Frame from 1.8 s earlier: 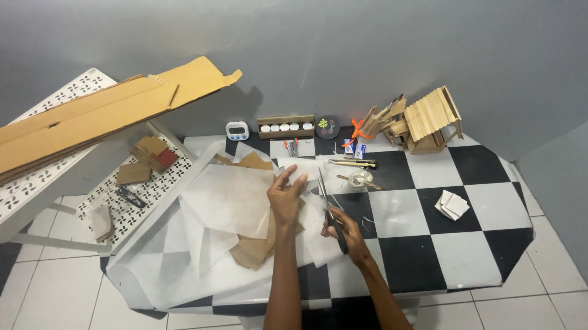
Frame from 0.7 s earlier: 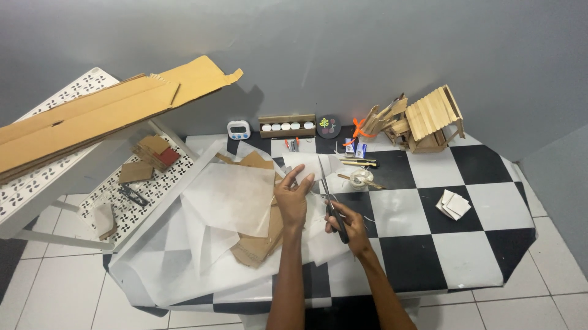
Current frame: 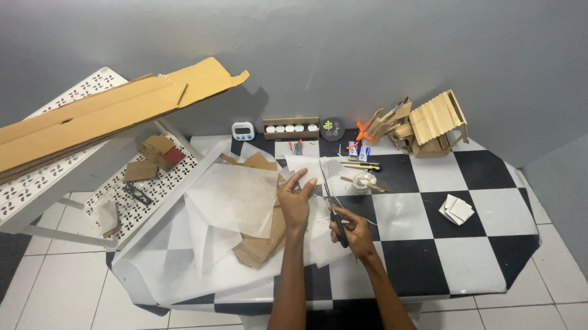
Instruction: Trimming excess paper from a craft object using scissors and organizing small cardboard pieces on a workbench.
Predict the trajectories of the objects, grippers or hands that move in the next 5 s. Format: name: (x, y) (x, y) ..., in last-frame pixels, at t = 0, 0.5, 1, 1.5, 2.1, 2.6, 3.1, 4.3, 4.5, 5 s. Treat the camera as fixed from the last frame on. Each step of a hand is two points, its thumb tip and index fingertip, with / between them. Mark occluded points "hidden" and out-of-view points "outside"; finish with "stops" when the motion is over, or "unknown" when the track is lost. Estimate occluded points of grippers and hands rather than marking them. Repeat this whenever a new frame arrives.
black-handled scissors: (333, 206) (339, 206) (340, 205) (351, 203) (364, 194) (364, 195) (361, 194) (356, 195) (355, 196) (340, 195)
small paper-covered cardboard piece: (314, 186) (320, 186) (324, 184) (323, 178) (321, 174) (324, 175) (325, 176) (326, 184) (328, 185) (315, 181)
translucent white paper offcut: (308, 166) (314, 164) (317, 149) (324, 157) (332, 172) stops
left hand: (315, 181)/(305, 171) (322, 181)/(313, 169) (327, 186)/(319, 173) (327, 179)/(321, 165) (323, 178)/(325, 170) (323, 183)/(330, 173) (325, 181)/(332, 170) (325, 185)/(333, 175) (325, 189)/(333, 177) (314, 187)/(313, 173)
right hand: (330, 224)/(328, 209) (336, 221)/(331, 207) (334, 215)/(331, 202) (348, 217)/(343, 203) (371, 214)/(361, 197) (366, 215)/(357, 197) (366, 217)/(358, 198) (357, 217)/(351, 199) (357, 218)/(350, 201) (346, 209)/(342, 193)

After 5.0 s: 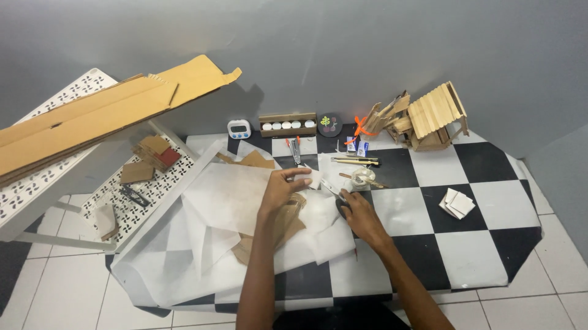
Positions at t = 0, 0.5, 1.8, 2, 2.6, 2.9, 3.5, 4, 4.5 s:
small paper-covered cardboard piece: (312, 180) (313, 197) (307, 167) (335, 133) (338, 160) stops
small clear glue cup: (363, 179) (363, 179) (360, 174) (351, 164) (337, 181) (332, 183) (333, 186) stops
glue-coated wooden spreader stick: (374, 183) (374, 183) (374, 181) (370, 175) (353, 187) (345, 188) (340, 196) stops
left hand: (311, 185)/(310, 172) (315, 203)/(308, 197) (299, 174)/(298, 163) (327, 138)/(327, 129) (329, 163)/(333, 158) (325, 164)/(329, 158) (327, 167)/(330, 160) stops
right hand: (345, 207)/(341, 191) (323, 200)/(325, 195) (352, 181)/(368, 175) (342, 174)/(361, 159) (346, 194)/(350, 183) (340, 194)/(345, 187) (337, 194)/(342, 193) stops

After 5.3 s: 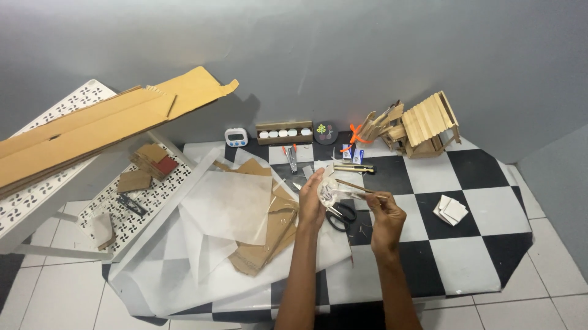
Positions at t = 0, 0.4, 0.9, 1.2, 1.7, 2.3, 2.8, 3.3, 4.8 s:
small paper-covered cardboard piece: (328, 171) (347, 184) (343, 178) (328, 179) (327, 186) (328, 190) (327, 191) (324, 189) (318, 188)
small clear glue cup: (329, 192) (359, 196) (363, 203) stops
glue-coated wooden spreader stick: (354, 194) (374, 196) (384, 187) (378, 186) (367, 182) (361, 189) (359, 187) (355, 186) (352, 193)
left hand: (321, 176)/(322, 169) (346, 185)/(341, 179) (346, 180)/(336, 172) (335, 181)/(322, 173) (335, 185)/(328, 179) (338, 188)/(316, 182) (336, 187)/(327, 182) (329, 188)/(319, 182) (322, 189)/(313, 185)
right hand: (368, 192)/(365, 198) (388, 192)/(380, 195) (404, 193)/(396, 198) (395, 189)/(392, 190) (377, 195)/(379, 183) (383, 192)/(373, 191) (374, 189)/(366, 188) (375, 191)/(368, 188) (365, 200)/(366, 194)

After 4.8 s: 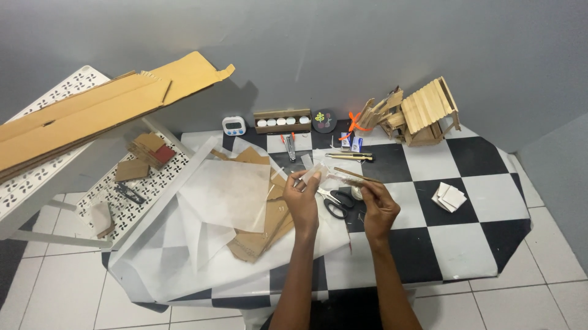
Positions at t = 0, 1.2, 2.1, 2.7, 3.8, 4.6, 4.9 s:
small paper-covered cardboard piece: (315, 174) (314, 177) (310, 176) (327, 180) (342, 161) (355, 162) (350, 159)
glue-coated wooden spreader stick: (349, 180) (347, 188) (355, 189) (366, 185) stops
left hand: (319, 175)/(311, 172) (318, 175)/(310, 173) (316, 176)/(308, 172) (323, 184)/(325, 175) (359, 197)/(345, 160) (363, 200)/(356, 161) (364, 199)/(353, 160)
right hand: (362, 186)/(363, 181) (360, 192)/(359, 186) (368, 191)/(367, 186) (371, 185)/(371, 182) (375, 190)/(373, 184) (374, 185)/(373, 180) (377, 190)/(376, 187)

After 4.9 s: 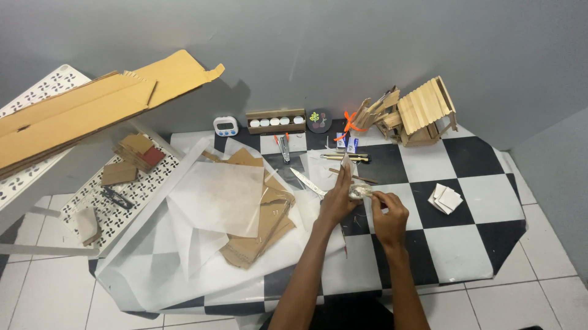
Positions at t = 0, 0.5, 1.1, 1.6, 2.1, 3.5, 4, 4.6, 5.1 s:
small paper-covered cardboard piece: (346, 162) (346, 162) (334, 167) (332, 186) (330, 181) (320, 182) (319, 181) (326, 189) (337, 203)
glue-coated wooden spreader stick: (367, 192) (368, 192) (384, 192) (367, 199) (355, 201) (350, 197) (348, 202) (356, 200) (348, 194)
left hand: (361, 204)/(349, 164) (360, 204)/(350, 164) (351, 202)/(335, 165) (329, 192)/(318, 187) (333, 188)/(330, 182) (323, 189)/(318, 183) (319, 186)/(313, 182) (319, 190)/(315, 187) (333, 197)/(329, 191)
right hand: (374, 195)/(373, 193) (373, 193)/(371, 191) (403, 203)/(401, 198) (383, 203)/(379, 202) (373, 203)/(370, 201) (365, 206)/(366, 198) (361, 208)/(363, 201) (369, 206)/(371, 197) (361, 200)/(360, 192)

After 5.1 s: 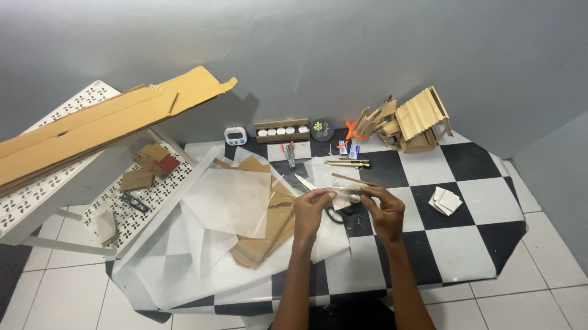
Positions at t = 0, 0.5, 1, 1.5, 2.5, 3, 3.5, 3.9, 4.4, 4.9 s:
small paper-covered cardboard piece: (339, 200) (340, 200) (338, 198) (332, 196) (325, 183) (321, 184) (335, 198) (329, 192) (325, 185) (321, 184)
glue-coated wooden spreader stick: (349, 191) (351, 189) (358, 186) (355, 186) (349, 197) (344, 202) (348, 186) (358, 190) (355, 193) (353, 194)
left hand: (335, 194)/(331, 190) (337, 195)/(333, 191) (336, 195)/(332, 190) (330, 191)/(326, 187) (321, 181)/(315, 179) (319, 183)/(313, 180) (334, 194)/(330, 188) (326, 189)/(321, 186) (323, 186)/(318, 184) (318, 187)/(315, 185)
right hand: (362, 196)/(360, 189) (365, 194)/(364, 187) (370, 190)/(369, 183) (374, 191)/(372, 184) (366, 200)/(366, 192) (357, 203)/(355, 197) (364, 188)/(361, 183) (373, 192)/(371, 187) (373, 197)/(370, 190) (370, 195)/(362, 199)

